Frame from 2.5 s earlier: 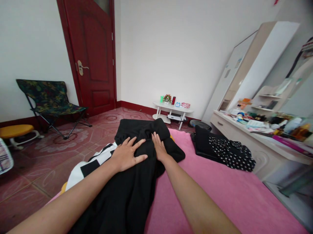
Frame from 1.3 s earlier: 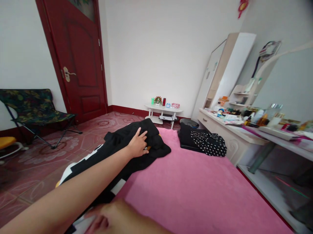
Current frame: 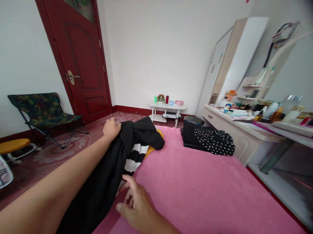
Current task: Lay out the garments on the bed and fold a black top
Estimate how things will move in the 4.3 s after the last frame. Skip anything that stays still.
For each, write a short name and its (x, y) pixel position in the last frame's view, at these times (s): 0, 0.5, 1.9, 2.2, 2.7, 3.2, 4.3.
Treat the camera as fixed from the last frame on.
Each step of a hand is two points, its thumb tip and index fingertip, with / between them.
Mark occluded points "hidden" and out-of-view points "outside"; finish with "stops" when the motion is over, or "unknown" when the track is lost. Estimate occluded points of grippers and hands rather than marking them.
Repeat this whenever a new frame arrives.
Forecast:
large plain black garment: (113, 162) (103, 174) (110, 180) (111, 179) (102, 165) (106, 171) (106, 171)
left hand: (120, 123)/(117, 120) (133, 155)/(137, 140) (140, 138)/(137, 130) (140, 139)/(137, 130) (161, 148)/(162, 141) (167, 161)/(171, 158) (165, 159)/(168, 158)
right hand: (120, 209)/(123, 177) outside/(106, 188) (110, 233)/(107, 194) (109, 231)/(105, 195) (150, 169)/(146, 171) (180, 155)/(177, 154) (225, 133)/(227, 138)

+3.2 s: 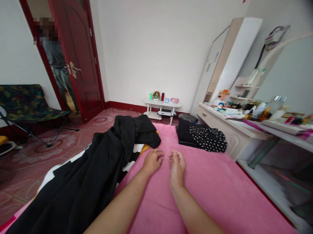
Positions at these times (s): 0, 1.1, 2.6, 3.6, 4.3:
black polka-dot garment: (203, 136) (204, 139) (170, 164) (158, 174) (162, 175)
left hand: (161, 159)/(165, 156) (160, 157)/(163, 156) (184, 192)/(194, 197) (137, 126)/(132, 120) (163, 162)/(162, 154)
right hand: (175, 153)/(172, 152) (219, 131)/(220, 135) (187, 157)/(193, 151) (188, 154)/(195, 136) (195, 164)/(198, 167)

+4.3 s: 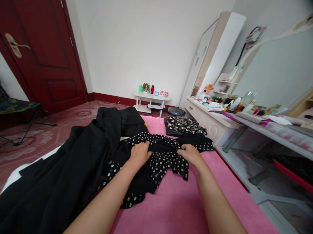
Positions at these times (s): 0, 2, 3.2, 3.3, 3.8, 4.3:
black polka-dot garment: (149, 164) (169, 184) (152, 176) (153, 177) (107, 155) (85, 160)
right hand: (179, 152)/(182, 154) (239, 133)/(239, 125) (158, 150)/(156, 136) (159, 150)/(157, 138) (164, 112)/(177, 103) (106, 123)/(107, 119)

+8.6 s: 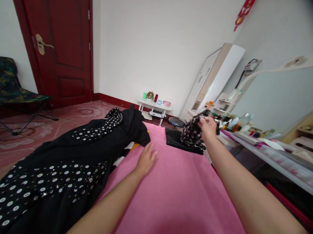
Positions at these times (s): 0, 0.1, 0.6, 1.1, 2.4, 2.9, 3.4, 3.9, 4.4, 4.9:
black floral garment: (195, 131) (202, 125) (171, 184) (177, 186) (162, 165) (163, 167) (159, 181) (162, 192) (153, 183) (158, 184)
left hand: (154, 152)/(153, 144) (144, 144)/(143, 135) (162, 155)/(163, 147) (166, 199)/(168, 195) (151, 147)/(151, 143) (158, 180)/(160, 172) outside (160, 177)/(160, 161) (142, 146)/(142, 146) (160, 170)/(161, 160)
right hand: (196, 115)/(194, 116) (186, 118)/(186, 118) (178, 149)/(178, 147) (194, 146)/(192, 145) (178, 147)/(182, 139) (175, 164)/(169, 155) (186, 160)/(187, 160) (185, 164)/(187, 161) (209, 155)/(212, 153) (191, 153)/(194, 148)

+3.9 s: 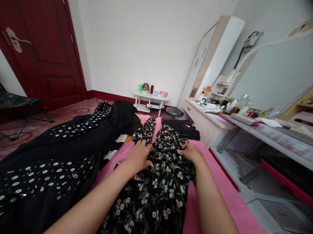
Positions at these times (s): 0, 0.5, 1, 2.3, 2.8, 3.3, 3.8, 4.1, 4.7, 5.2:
black floral garment: (156, 179) (146, 171) (152, 172) (163, 178) (156, 181) (152, 179) (88, 119) (73, 122) (65, 127) (65, 134)
left hand: (152, 166)/(153, 150) (133, 137)/(133, 137) (154, 159)/(154, 149) (150, 225)/(157, 180) (130, 198)/(132, 195) outside/(137, 194) (35, 145)/(55, 127) (57, 138)/(61, 125) (120, 116)/(120, 110) (144, 132)/(146, 127)
right hand: (179, 150)/(182, 147) (203, 139)/(206, 137) (185, 139)/(188, 134) (162, 146)/(172, 142) (183, 148)/(184, 150) (181, 168)/(181, 154) (149, 103)/(156, 94) (130, 124)/(137, 114) (144, 152)/(146, 143) (146, 151)/(147, 144)

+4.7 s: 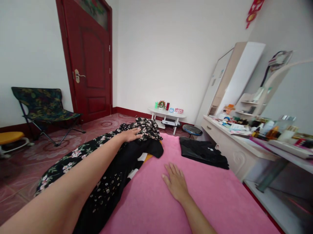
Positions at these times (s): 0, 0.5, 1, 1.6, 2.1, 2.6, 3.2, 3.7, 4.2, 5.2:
black floral garment: (103, 143) (101, 149) stops
black top: (203, 152) (203, 152) (201, 150) (199, 150) (207, 147) (187, 190) (183, 198) (181, 186) (181, 181) (193, 208)
left hand: (144, 135)/(143, 129) (166, 154)/(167, 148) (170, 171)/(169, 162) (169, 170)/(169, 162) (156, 152)/(155, 144) (174, 173)/(172, 155) outside (156, 143)/(157, 133) (198, 216)/(198, 205) (157, 161)/(162, 151)
right hand: (164, 175)/(166, 165) (166, 175)/(167, 166) (212, 163)/(217, 160) (210, 165)/(213, 166) (198, 135)/(198, 133) (197, 174)/(198, 166) (203, 185)/(205, 175) (205, 169)/(212, 156) (199, 171)/(197, 166) (180, 189)/(178, 177)

